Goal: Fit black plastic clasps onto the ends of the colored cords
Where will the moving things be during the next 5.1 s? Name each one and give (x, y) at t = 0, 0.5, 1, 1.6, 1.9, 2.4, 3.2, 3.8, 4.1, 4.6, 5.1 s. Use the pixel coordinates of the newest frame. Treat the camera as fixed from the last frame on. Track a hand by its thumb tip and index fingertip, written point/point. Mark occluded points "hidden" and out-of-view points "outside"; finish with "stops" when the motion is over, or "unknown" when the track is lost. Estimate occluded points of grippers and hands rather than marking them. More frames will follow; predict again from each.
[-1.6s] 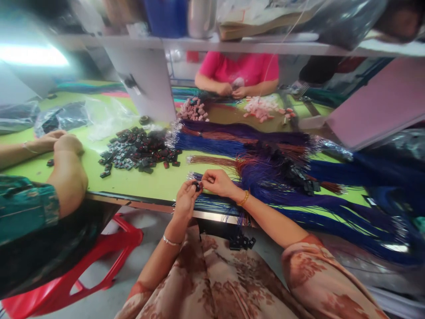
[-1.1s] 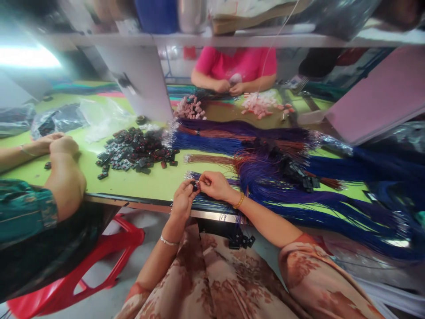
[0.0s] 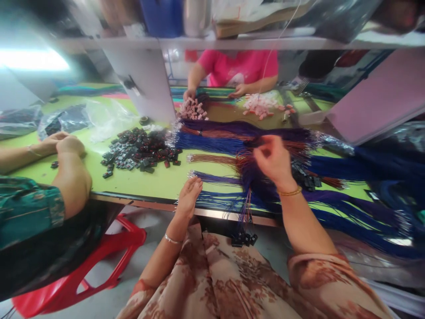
black plastic clasp: (256, 144) (271, 149) hidden hidden hidden hidden hidden hidden hidden hidden hidden
black plastic clasp: hidden hidden (163, 170) (172, 181) (180, 185) (189, 188) (189, 186) stops
left hand: (199, 183)/(197, 179) (174, 169)/(173, 163) (165, 173)/(165, 165) (173, 182)/(170, 175) (179, 185)/(177, 180) (187, 185)/(188, 180) (190, 184)/(188, 181) stops
right hand: (255, 154)/(259, 145) (264, 162)/(268, 157) (209, 193)/(208, 195) (202, 192)/(201, 194) (189, 190)/(189, 191) (195, 189)/(195, 190) (203, 176)/(202, 178) (203, 174)/(202, 175) (197, 181)/(198, 184) (197, 184)/(203, 189) (197, 185)/(203, 190)

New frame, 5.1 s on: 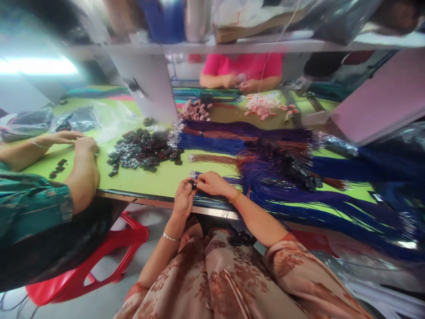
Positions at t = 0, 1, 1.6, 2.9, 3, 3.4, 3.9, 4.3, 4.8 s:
black plastic clasp: (193, 185) (197, 183) (198, 179) (201, 183) (202, 184) (202, 183) (207, 171) (283, 156) hidden
left hand: (192, 183)/(191, 180) (198, 181)/(195, 179) (199, 178)/(196, 177) (200, 181)/(198, 178) (202, 182)/(199, 178) (202, 182)/(199, 178) (199, 179)/(199, 177) (199, 179)/(199, 176) (181, 166)/(183, 166)
right hand: (197, 183)/(203, 188) (204, 170)/(204, 173) (200, 160)/(199, 162) (206, 181)/(206, 183) (205, 182)/(207, 184) (206, 182)/(207, 185) (219, 172)/(218, 173) (281, 157)/(288, 161) (213, 190)/(213, 189)

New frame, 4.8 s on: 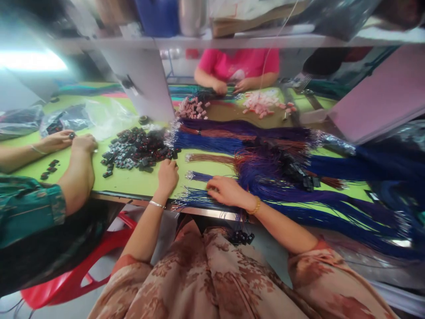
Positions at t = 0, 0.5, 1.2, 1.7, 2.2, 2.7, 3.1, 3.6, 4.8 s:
black plastic clasp: hidden (164, 169) (183, 183) (189, 186) (191, 185) (185, 188) (187, 187) (189, 187) (192, 188)
left hand: (177, 166)/(179, 166) (166, 171)/(163, 165) (184, 188)/(184, 178) (188, 190)/(189, 180) (193, 190)/(191, 181) (188, 192)/(186, 181) (187, 186)/(186, 181) (189, 186)/(188, 182) (193, 187)/(192, 183)
right hand: (210, 190)/(210, 190) (207, 187)/(208, 189) (195, 188)/(196, 188) (197, 191)/(198, 192) (196, 190)/(196, 191) (204, 177)/(204, 177) (209, 170)/(209, 172) (209, 173)/(211, 174) (199, 169)/(198, 170)

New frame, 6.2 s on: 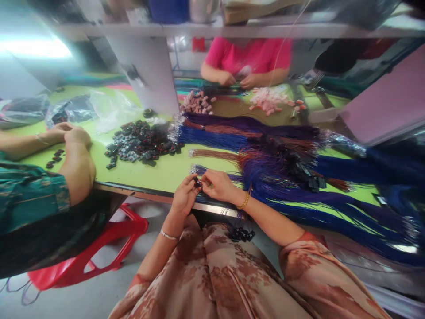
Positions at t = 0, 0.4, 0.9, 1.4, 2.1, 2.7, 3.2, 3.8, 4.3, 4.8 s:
black plastic clasp: (197, 183) (199, 183) (198, 179) (197, 181) (198, 178) (199, 178) (201, 180) (284, 147) hidden hidden
left hand: (195, 181)/(196, 176) (198, 181)/(196, 177) (197, 178)/(195, 176) (197, 179)/(196, 176) (197, 177)/(195, 173) (200, 178)/(197, 174) (201, 178)/(199, 175) (196, 174)/(198, 172) (153, 169)/(158, 163) (163, 170)/(160, 166)
right hand: (203, 185)/(203, 184) (202, 185)/(203, 185) (201, 172)/(201, 175) (197, 157)/(196, 157) (203, 175)/(206, 177) (203, 178)/(205, 178) (205, 179)/(205, 179) (281, 148)/(290, 145) (231, 177)/(228, 178) (214, 185)/(214, 188)

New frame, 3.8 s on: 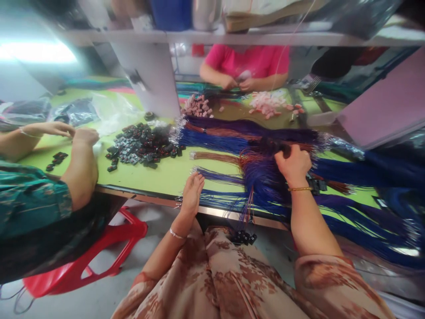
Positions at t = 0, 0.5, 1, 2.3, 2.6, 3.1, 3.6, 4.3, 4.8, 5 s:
left hand: (198, 177)/(199, 175) (154, 172)/(159, 166) (164, 173)/(161, 169) (189, 185)/(187, 178) (193, 186)/(189, 180) (188, 188)/(186, 182) (191, 183)/(190, 178) (194, 182)/(193, 177) (197, 183)/(193, 177) (198, 183)/(193, 178)
right hand: (281, 151)/(290, 148) (233, 180)/(229, 181) (215, 188)/(216, 191) (196, 186)/(198, 190) (196, 188)/(197, 192) (210, 175)/(211, 174) (208, 171)/(208, 173) (201, 183)/(203, 186) stops

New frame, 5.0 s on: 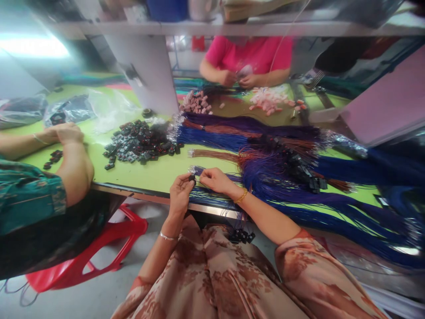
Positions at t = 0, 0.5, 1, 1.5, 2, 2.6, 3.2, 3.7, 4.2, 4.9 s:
right hand: (202, 180)/(202, 185) (201, 181)/(205, 184) (201, 182)/(203, 184) (203, 175)/(205, 180) (217, 158)/(217, 155) (217, 149)/(216, 150) (204, 178)/(204, 180) stops

